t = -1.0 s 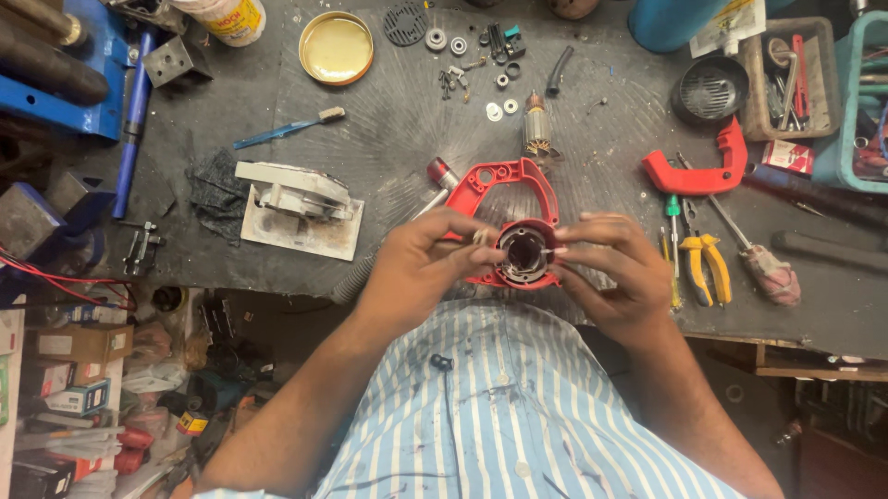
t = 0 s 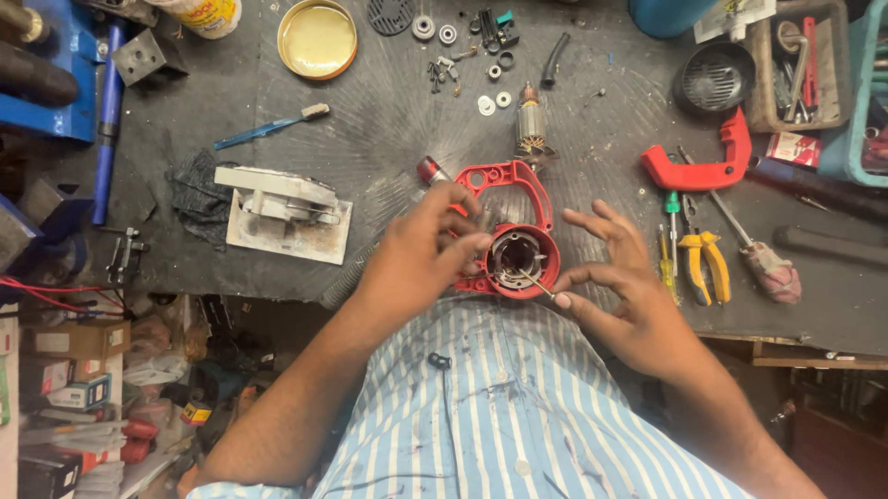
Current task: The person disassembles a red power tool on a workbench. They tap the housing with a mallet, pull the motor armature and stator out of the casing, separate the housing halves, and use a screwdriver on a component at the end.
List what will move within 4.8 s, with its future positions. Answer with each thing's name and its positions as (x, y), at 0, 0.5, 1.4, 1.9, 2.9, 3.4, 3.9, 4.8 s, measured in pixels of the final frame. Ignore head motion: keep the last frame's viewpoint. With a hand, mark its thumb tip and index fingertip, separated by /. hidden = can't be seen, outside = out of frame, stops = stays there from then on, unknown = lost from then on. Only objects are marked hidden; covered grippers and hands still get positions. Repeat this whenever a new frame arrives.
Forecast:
pinkish screwdriver handle: (773, 273) (773, 273) (773, 273) (773, 273) (773, 273) (767, 268) (878, 422) (489, 428)
metal screwdriver shaft: (716, 201) (716, 201) (716, 201) (716, 201) (716, 201) (726, 218) (662, 260) (336, 469)
long metal screw: (538, 286) (536, 286) (518, 285) hidden hidden hidden hidden hidden
left hand: (483, 242)/(475, 219) (490, 252)/(499, 236) (514, 255)/(510, 245) (515, 247)/(509, 239) (518, 259)/(502, 250) (455, 219)/(453, 206) (526, 314)/(548, 285) (310, 421)/(329, 396)
right hand: (560, 306)/(560, 291) (555, 299)/(553, 282) (524, 292)/(528, 282) (512, 313)/(554, 212) (555, 295)/(584, 211) (747, 274)/(779, 258) (835, 427)/(822, 363) (478, 436)/(479, 390)

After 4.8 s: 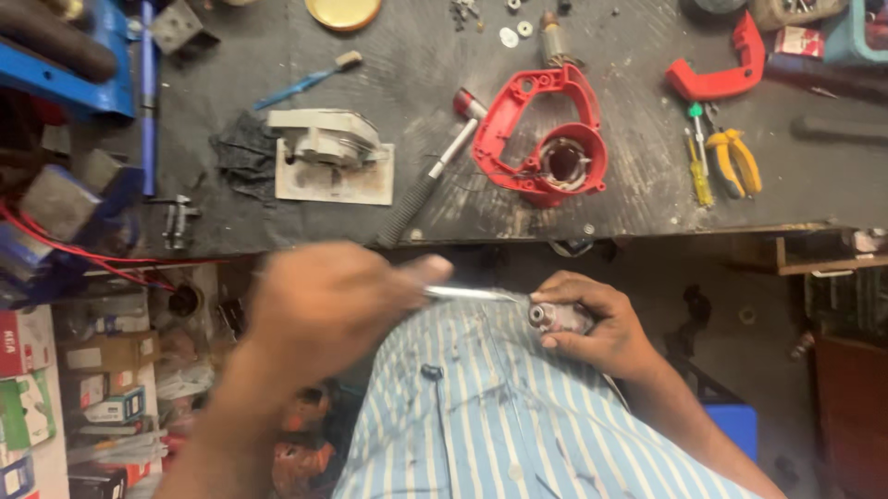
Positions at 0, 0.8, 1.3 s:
pinkish screwdriver handle: (561, 317) (547, 362) (542, 343)
metal screwdriver shaft: (469, 294) (382, 344) (405, 303)
left hand: (410, 303)/(426, 274) (422, 332)/(459, 310) (475, 317)/(479, 305)
right hand: (542, 343)/(537, 301) (526, 366)/(530, 323) (520, 341)/(533, 304)

